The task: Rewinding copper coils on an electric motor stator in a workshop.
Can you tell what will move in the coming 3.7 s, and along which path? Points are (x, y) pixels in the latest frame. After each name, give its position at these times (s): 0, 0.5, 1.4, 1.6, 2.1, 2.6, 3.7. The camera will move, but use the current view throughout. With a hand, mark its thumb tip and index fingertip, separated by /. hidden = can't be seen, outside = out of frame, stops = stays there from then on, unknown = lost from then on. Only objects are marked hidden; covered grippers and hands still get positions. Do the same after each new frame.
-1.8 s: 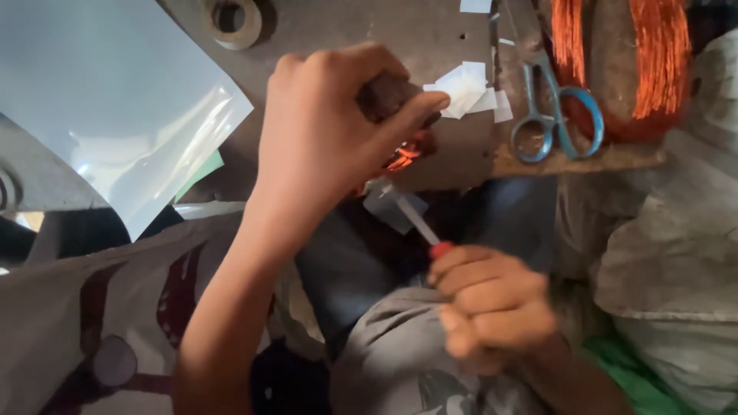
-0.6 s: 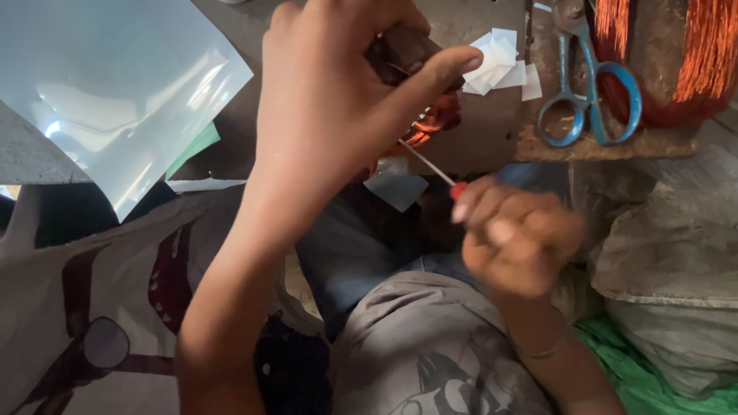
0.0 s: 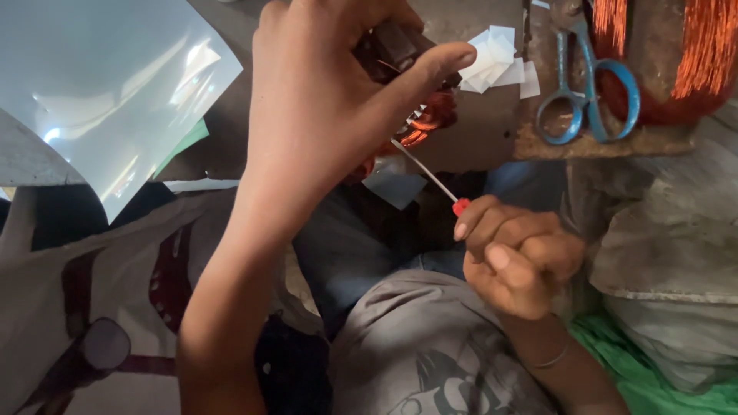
motor stator with copper windings: (404, 78) (404, 77) (368, 86) (374, 85) (365, 86) (363, 91) (384, 90)
red-handled screwdriver: (458, 204) (448, 198) (411, 191) (409, 184) (416, 186) (401, 175) (402, 168)
left hand: (457, 56)/(408, 30) (466, 64)/(407, 34) (404, 99)/outside (393, 121)/(367, 21) (396, 92)/(351, 28) (396, 128)/(366, 35) (431, 104)/(405, 5)
right hand: (502, 259)/(522, 273) (493, 246)/(516, 258) (422, 247)/(461, 263) (421, 238)/(465, 255) (436, 241)/(479, 253) (421, 221)/(464, 236) (412, 215)/(441, 232)

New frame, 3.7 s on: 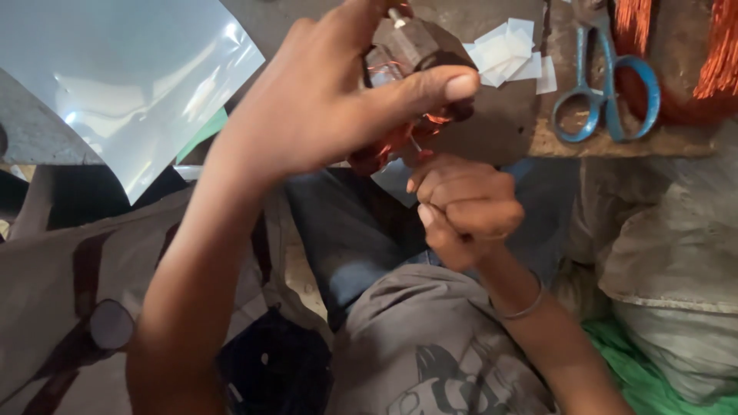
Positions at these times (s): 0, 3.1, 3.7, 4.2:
motor stator with copper windings: (409, 71) (420, 94) stops
red-handled screwdriver: (423, 154) outside stops
copper wire coil: hidden (662, 213) (516, 255) (534, 257)
left hand: (460, 87)/outside (538, 250)/(543, 202) (441, 245)/(459, 244) (463, 244)/(474, 273)
right hand: (426, 205)/(455, 224) outside (578, 265)/(573, 258) (480, 285)/(539, 236)

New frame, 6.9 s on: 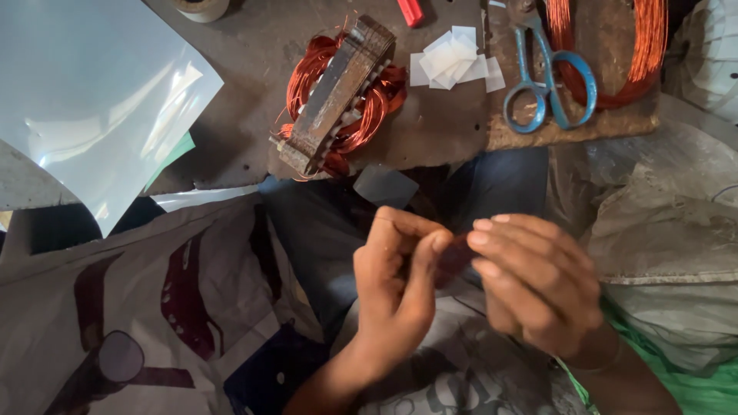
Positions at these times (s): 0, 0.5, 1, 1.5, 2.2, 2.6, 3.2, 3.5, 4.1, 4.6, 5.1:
copper wire coil: (457, 251) (459, 248) (458, 249) (429, 243) (464, 238) (501, 230) (562, 168) (545, 154) (529, 143) (473, 135) (467, 146)
left hand: (443, 236)/(439, 242) (443, 241)/(439, 244) (456, 252)/(462, 248) (439, 284)/(457, 281) (364, 228)/(375, 263) (444, 243)/(427, 174) (315, 177)/(313, 125) (326, 105)/(339, 78) (299, 82)/(325, 77) (325, 85)/(332, 81) (220, 107)/(251, 143)
right hand: (479, 260)/(490, 263) (473, 244)/(481, 245) (478, 236)/(477, 225) (466, 278)/(463, 276) (506, 262)/(558, 179) (452, 234)/(501, 174) (396, 172)/(434, 90) (409, 156)/(418, 84) (419, 102)/(414, 87) (396, 168)/(411, 128) (425, 122)/(424, 111)

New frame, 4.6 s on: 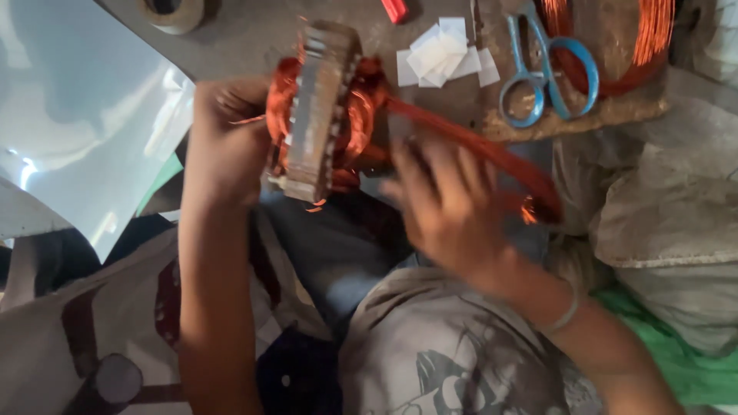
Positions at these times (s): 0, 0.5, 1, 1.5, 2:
copper wire coil: (467, 144) (462, 157) (448, 148) (439, 140) (434, 135)
left hand: (306, 104)/(313, 99) (195, 146)/(232, 178) (290, 130)/(286, 117) (292, 131)/(298, 100) (307, 130)/(308, 92)
right hand: (389, 184)/(401, 142) (415, 135)/(413, 124) (408, 126)/(402, 119) (386, 123)/(383, 108) (369, 130)/(369, 101)

